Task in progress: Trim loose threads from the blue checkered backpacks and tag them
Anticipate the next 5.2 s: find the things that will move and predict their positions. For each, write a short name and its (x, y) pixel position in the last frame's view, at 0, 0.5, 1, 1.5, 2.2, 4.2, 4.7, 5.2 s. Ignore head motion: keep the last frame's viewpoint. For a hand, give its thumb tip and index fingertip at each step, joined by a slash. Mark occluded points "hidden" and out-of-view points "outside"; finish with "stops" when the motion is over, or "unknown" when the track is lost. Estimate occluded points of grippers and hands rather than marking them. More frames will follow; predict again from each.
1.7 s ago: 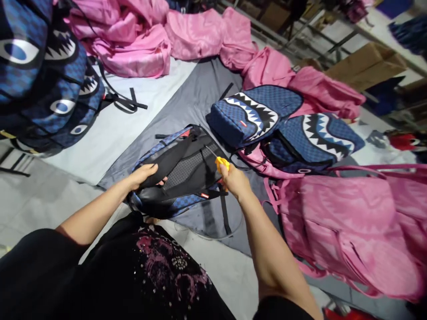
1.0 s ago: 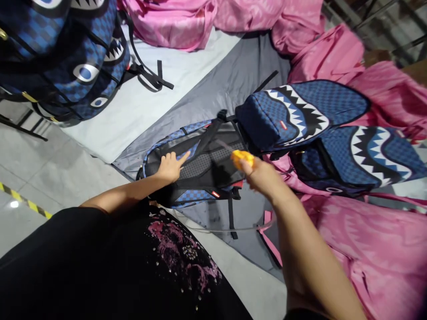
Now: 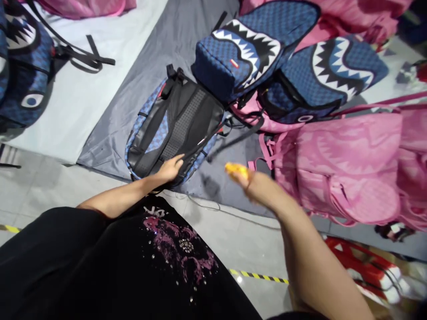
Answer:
yellow air blow gun: (236, 170) (198, 204) (183, 186) (184, 183) (187, 197) (182, 211) (185, 201) (188, 193)
blue checkered shark backpack: (176, 131) (176, 130) (179, 127) (182, 125) (182, 123) (185, 146) (200, 150) (179, 139)
left hand: (183, 161)/(184, 158) (160, 146)/(160, 143) (140, 137)/(149, 145) (135, 131)/(153, 143) (137, 129)/(157, 141) (187, 139)/(187, 137) (199, 177)/(194, 171) (191, 154)/(181, 154)
right hand: (230, 176)/(234, 180) (197, 206)/(203, 209) (180, 192)/(187, 190) (181, 189)/(186, 187) (182, 202)/(186, 201) (181, 215)/(174, 210) unknown

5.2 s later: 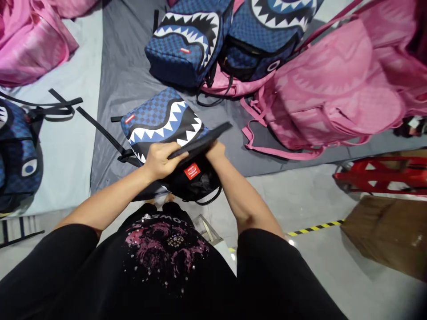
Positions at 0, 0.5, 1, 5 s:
yellow air blow gun: (203, 185) (202, 177) (192, 172) hidden
blue checkered shark backpack: (170, 142) (171, 143) (177, 139) (71, 142)
blue checkered shark backpack: (187, 43) (187, 43) (187, 43) (189, 150)
left hand: (187, 150)/(179, 154) (182, 142)/(176, 147) (181, 136)/(173, 141) outside
right hand: (205, 143)/(207, 143) (202, 169)/(197, 178) (190, 166)/(185, 175) unknown

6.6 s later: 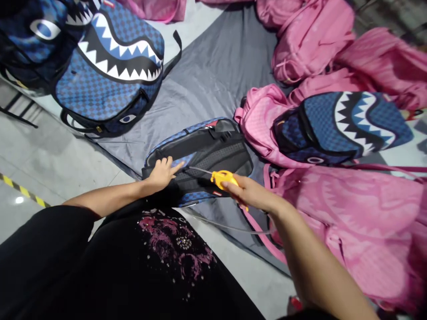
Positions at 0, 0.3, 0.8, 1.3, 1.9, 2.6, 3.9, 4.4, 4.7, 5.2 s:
yellow air blow gun: (224, 180) (240, 194) (257, 224) (229, 224) (200, 223) (204, 221) (89, 146) (86, 150) (86, 156) (88, 163)
blue checkered shark backpack: (199, 163) (196, 161) (203, 162) (205, 163) (208, 163) (215, 161) (211, 168) (209, 166) (211, 163) (211, 159)
left hand: (175, 172)/(181, 160) (184, 203)/(197, 188) (188, 182)/(190, 183) (194, 193)/(200, 184) (206, 145)/(208, 142) (202, 134)/(201, 137) (206, 142)/(206, 144) (204, 143)/(203, 144) (202, 146)/(201, 144) (201, 155)/(202, 155)
right hand: (228, 174)/(227, 172) (246, 192)/(248, 190) (256, 222)/(253, 218) unknown

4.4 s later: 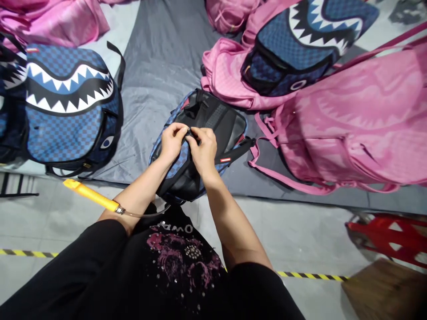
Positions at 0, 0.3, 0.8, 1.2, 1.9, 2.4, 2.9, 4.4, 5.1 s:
yellow air blow gun: (83, 190) (86, 196) (91, 200) (91, 200) (89, 202) (83, 213) (83, 202) (153, 194) (238, 203)
blue checkered shark backpack: (200, 145) (201, 141) (200, 138) (200, 136) (198, 136) (199, 138) (203, 137) (194, 150) (197, 143)
left hand: (186, 128)/(187, 129) (187, 132)/(185, 131) (190, 140)/(191, 140) (192, 141)/(193, 141) (194, 143)/(194, 145) (187, 144)/(188, 146) (189, 143)/(189, 142) (142, 152)/(162, 166) (199, 191)/(202, 172)
right hand: (191, 135)/(190, 130) (195, 131)/(192, 135) (207, 132)/(206, 133) (201, 136)/(200, 140) (196, 132)/(200, 136) (212, 132)/(212, 134) (225, 156)/(227, 160) (175, 236)/(171, 218) (243, 199)/(243, 202)

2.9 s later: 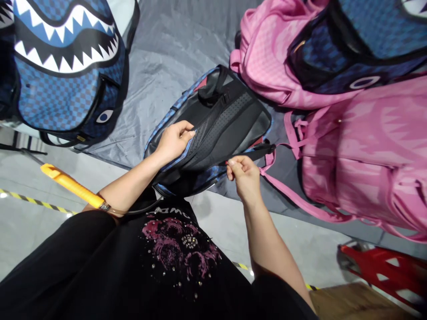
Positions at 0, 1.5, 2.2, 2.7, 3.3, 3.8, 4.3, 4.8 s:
yellow air blow gun: (63, 180) (138, 186) (231, 209) (222, 221) (197, 208) (194, 188) (197, 191) (197, 207)
blue checkered shark backpack: (208, 132) (193, 147) (203, 135) (212, 143) (205, 135) (210, 135) (214, 131) (212, 132)
left hand: (192, 134)/(193, 132) (132, 137)/(151, 159) (193, 186)/(201, 168) (220, 209)/(215, 190) (152, 137)/(160, 140) (161, 132)/(179, 141) (156, 132)/(176, 139) (161, 132)/(182, 144)
right hand: (230, 158)/(232, 163) (155, 230)/(156, 210) (237, 207)/(236, 209) (217, 223)/(216, 217) (192, 215)/(199, 211) (188, 193)/(201, 187) (191, 198)/(202, 192) (189, 214)/(197, 208)

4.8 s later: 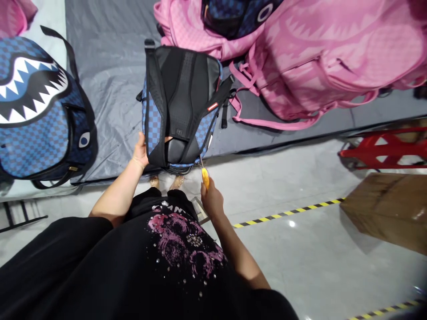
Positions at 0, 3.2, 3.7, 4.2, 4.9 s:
yellow air blow gun: (206, 178) (229, 156) hidden hidden (229, 137)
blue checkered shark backpack: (181, 107) (197, 114) (187, 97) (169, 98) (177, 96)
left hand: (141, 128)/(164, 130) (205, 84)/(189, 89) (220, 86)/(202, 91) (199, 72)/(190, 86) (165, 58)/(160, 73)
right hand: (202, 186)/(206, 179) (230, 158)/(222, 165) unknown

